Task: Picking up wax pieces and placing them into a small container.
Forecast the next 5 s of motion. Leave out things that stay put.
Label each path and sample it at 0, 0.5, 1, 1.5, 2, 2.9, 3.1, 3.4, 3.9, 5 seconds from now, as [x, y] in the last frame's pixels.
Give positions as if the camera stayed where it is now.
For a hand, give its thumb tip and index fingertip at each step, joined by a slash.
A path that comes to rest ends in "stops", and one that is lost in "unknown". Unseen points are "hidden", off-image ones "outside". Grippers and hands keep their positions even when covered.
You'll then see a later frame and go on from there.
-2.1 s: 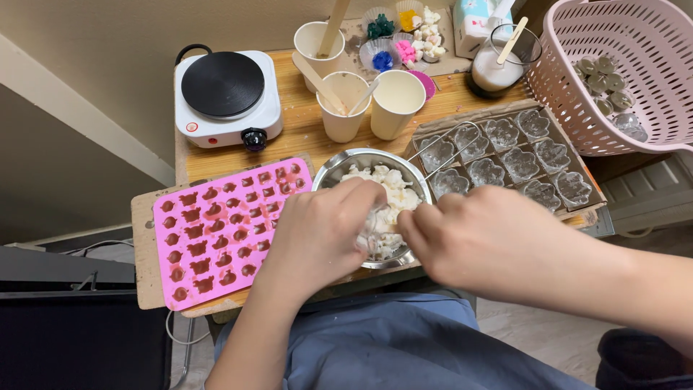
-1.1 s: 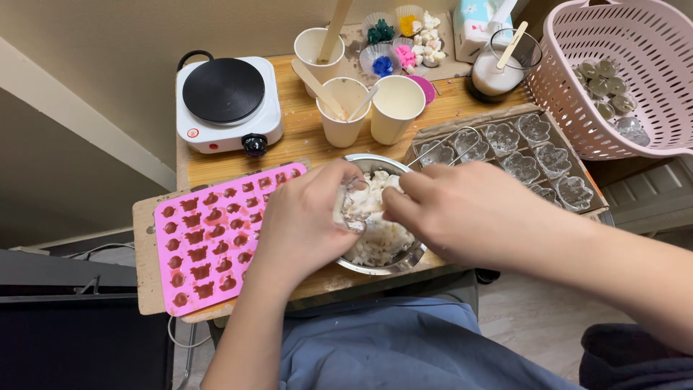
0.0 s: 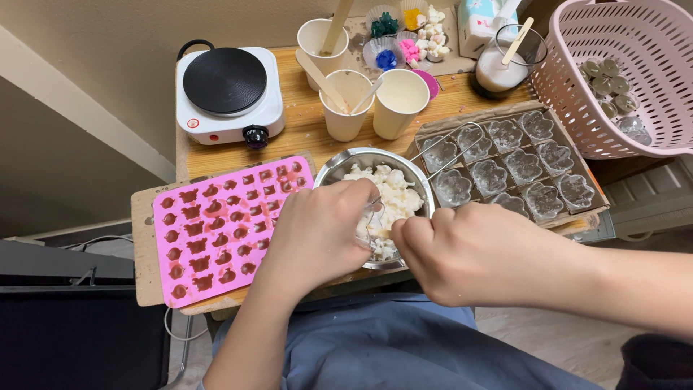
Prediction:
small clear paw-shaped glass container: [366, 224] [364, 218] hidden hidden hidden [349, 186] [352, 190] [348, 190] [346, 196] [362, 202]
small wooden craft stick: [392, 206] [396, 198] [400, 192] [386, 203] [386, 198] [388, 191] [385, 187] [389, 198] [396, 210] [439, 194]
left hand: [364, 235]/[362, 206] [366, 230]/[364, 193] [355, 187]/[372, 166] [366, 179]/[371, 168] [359, 178]/[369, 166] [335, 190]/[359, 159] [336, 193]/[361, 161] [331, 192]/[354, 161] [339, 209]/[347, 170] [375, 231]/[372, 173]
right hand: [433, 248]/[431, 235] [421, 244]/[391, 213] [431, 211]/[418, 188] [427, 226]/[404, 203] [420, 211]/[407, 196] [425, 206]/[412, 191] [417, 202]/[401, 186] [418, 213]/[410, 197] [436, 224]/[414, 199] [475, 200]/[473, 192]

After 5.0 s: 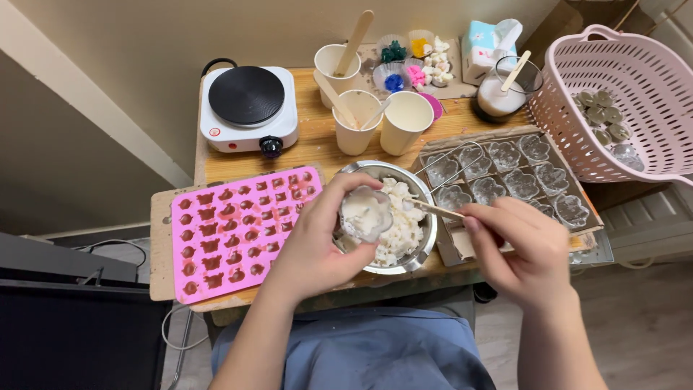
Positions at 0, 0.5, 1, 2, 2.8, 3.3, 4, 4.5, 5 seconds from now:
small clear paw-shaped glass container: [365, 214] [364, 227] [368, 224] [374, 223] [375, 223] [372, 215] [376, 222] [371, 211] [383, 231]
small wooden craft stick: [436, 210] [384, 218] [381, 210] [395, 203] [379, 198] [374, 197] [381, 200] [375, 193] [378, 213]
left hand: [376, 243]/[375, 188] [385, 244]/[372, 205] [373, 243]/[370, 204] [387, 247]/[382, 201] [386, 245]/[371, 202] [390, 229]/[372, 194] [382, 242]/[373, 208] [390, 232]/[378, 190] [396, 254]/[382, 218]
right hand: [470, 217]/[468, 209] [431, 247]/[411, 219] [418, 237]/[401, 207] [423, 218]/[425, 204] [395, 163]/[430, 183] [396, 165]/[424, 188] [387, 168]/[423, 186] [387, 161]/[420, 176] [385, 173]/[424, 195]

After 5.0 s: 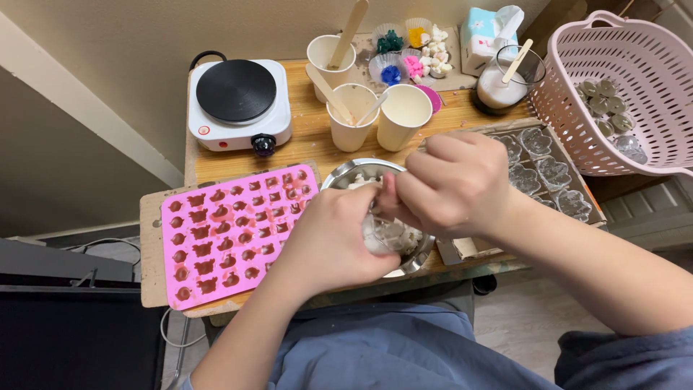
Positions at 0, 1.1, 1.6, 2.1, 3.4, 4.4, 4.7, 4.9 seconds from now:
small clear paw-shaped glass container: [383, 229] [386, 229] [392, 218] [383, 217] [376, 222] [383, 217] [367, 219] [376, 222]
small wooden craft stick: [378, 210] [395, 225] [394, 208] [392, 193] [394, 220] [396, 215] [411, 227] [410, 226]
left hand: [397, 253]/[382, 215] [401, 267]/[396, 236] [398, 254]/[402, 227] [397, 255]/[396, 214] [397, 237]/[377, 198] [401, 242]/[383, 183] [380, 228]/[371, 187] [384, 232]/[380, 197]
right hand: [385, 169]/[426, 191] [395, 178]/[441, 197] [374, 182]/[427, 178] [402, 167]/[422, 166] [448, 248]/[417, 212] [447, 247]/[419, 209] [442, 242]/[439, 226] [433, 238]/[436, 228]

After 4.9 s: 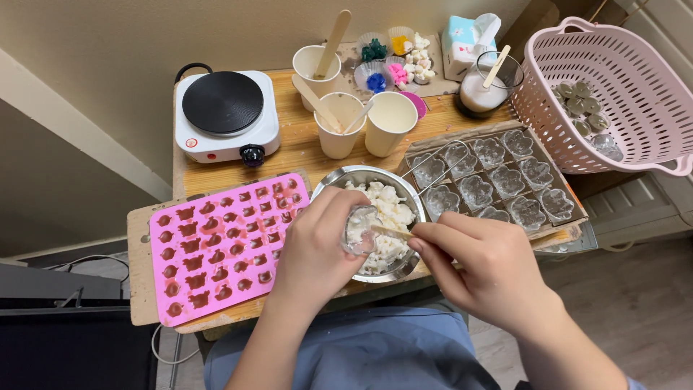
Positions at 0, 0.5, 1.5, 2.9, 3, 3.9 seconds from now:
small clear paw-shaped glass container: [360, 230] [362, 228] [361, 226] [357, 187] [352, 186] [342, 209]
small wooden craft stick: [392, 233] [389, 225] [378, 220] [384, 220] [382, 223] [391, 217]
left hand: [368, 239]/[362, 204] [358, 225]/[365, 193] [369, 228]/[363, 198] [357, 204]/[379, 171] [352, 203]/[372, 173] [324, 228]/[346, 183]
right hand: [414, 244]/[417, 234] [411, 235]/[412, 232] [394, 229]/[396, 221] [396, 225]/[395, 215] [398, 224]/[400, 217] [431, 237]/[410, 214]

